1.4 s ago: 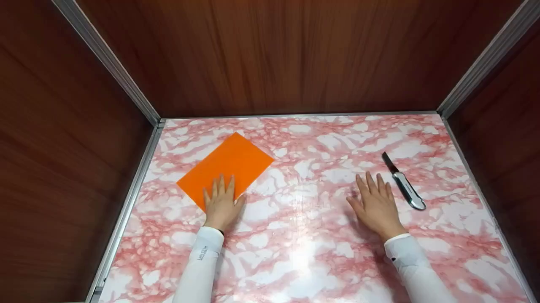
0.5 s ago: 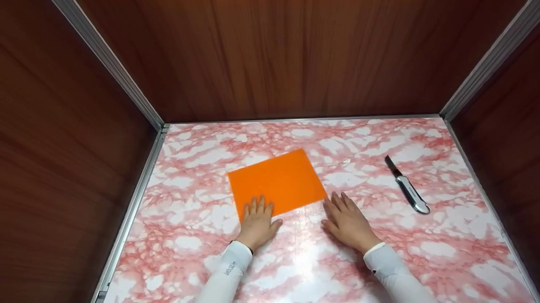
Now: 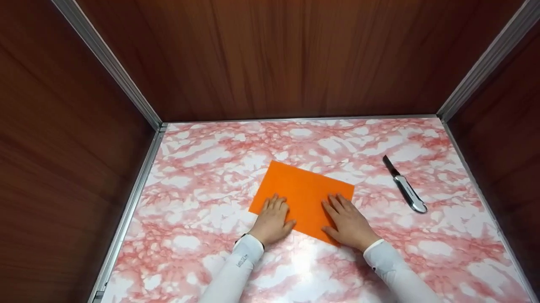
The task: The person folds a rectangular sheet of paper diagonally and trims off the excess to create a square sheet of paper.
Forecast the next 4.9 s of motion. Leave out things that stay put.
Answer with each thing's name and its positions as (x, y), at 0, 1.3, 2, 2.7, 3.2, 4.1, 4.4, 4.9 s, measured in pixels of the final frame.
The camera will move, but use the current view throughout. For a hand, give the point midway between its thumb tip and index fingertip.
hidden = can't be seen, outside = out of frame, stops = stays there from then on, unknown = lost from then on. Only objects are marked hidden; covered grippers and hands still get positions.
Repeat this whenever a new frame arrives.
left hand: (296, 213) (306, 218) (307, 215) (298, 206) (299, 208) (297, 203) (297, 201) (306, 198)
right hand: (326, 212) (336, 221) (339, 218) (353, 209) (353, 208) (360, 204) (357, 206) (355, 208)

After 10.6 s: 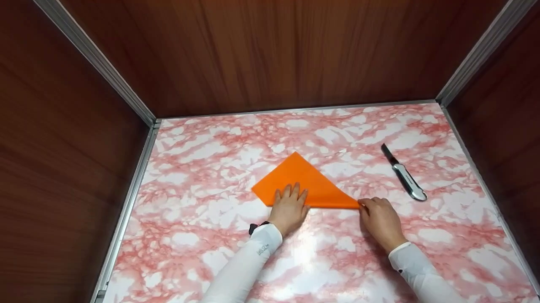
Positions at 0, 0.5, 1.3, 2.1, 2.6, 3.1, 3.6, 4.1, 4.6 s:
right hand: (363, 201) (363, 201) (363, 201) (363, 201) (364, 199) (324, 203) (315, 212) stops

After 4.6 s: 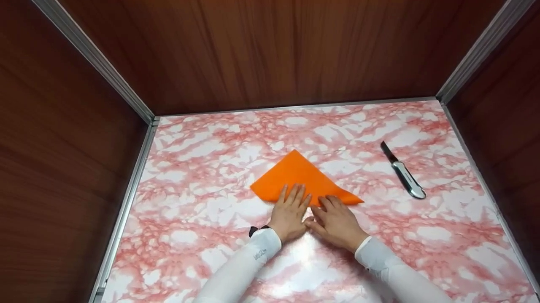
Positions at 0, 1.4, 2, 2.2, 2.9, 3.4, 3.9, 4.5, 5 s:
left hand: (316, 203) (313, 215) stops
right hand: (313, 212) (313, 212) (313, 213) (313, 213) (313, 214) (320, 213) (326, 213) (335, 214) (340, 213)

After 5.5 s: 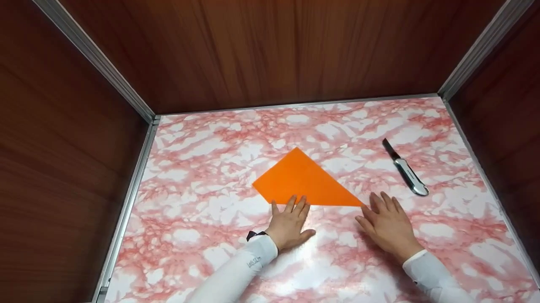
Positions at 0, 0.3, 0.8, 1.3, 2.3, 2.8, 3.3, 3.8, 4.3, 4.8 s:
orange sheet of paper: (303, 181) (303, 181) (303, 181) (303, 181) (303, 180) (307, 180) (312, 184) (313, 186) (312, 184) (316, 180)
right hand: (363, 210) (369, 210) (361, 207) (357, 212) (349, 194) (348, 186) (349, 176) (345, 175) (332, 176) (336, 172)

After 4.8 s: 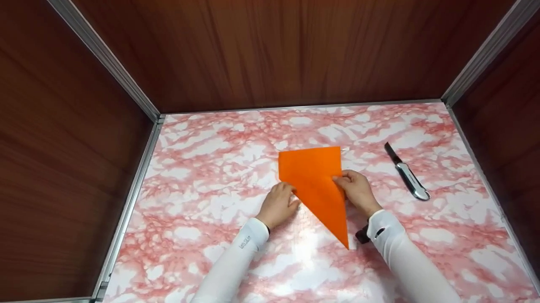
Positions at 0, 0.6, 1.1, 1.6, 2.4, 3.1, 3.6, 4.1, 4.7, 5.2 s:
orange sheet of paper: (317, 182) (316, 176) (317, 175) (320, 177) (321, 175) (322, 176) (322, 175) (325, 180) (332, 197) (332, 197)
left hand: (302, 192) (296, 176) (297, 175) (293, 172) (292, 175) (290, 174) (290, 172) (290, 177) (290, 173) (287, 178)
right hand: (337, 174) (344, 171) (346, 171) (348, 171) (351, 170) (352, 171) (351, 168) (354, 171) stops

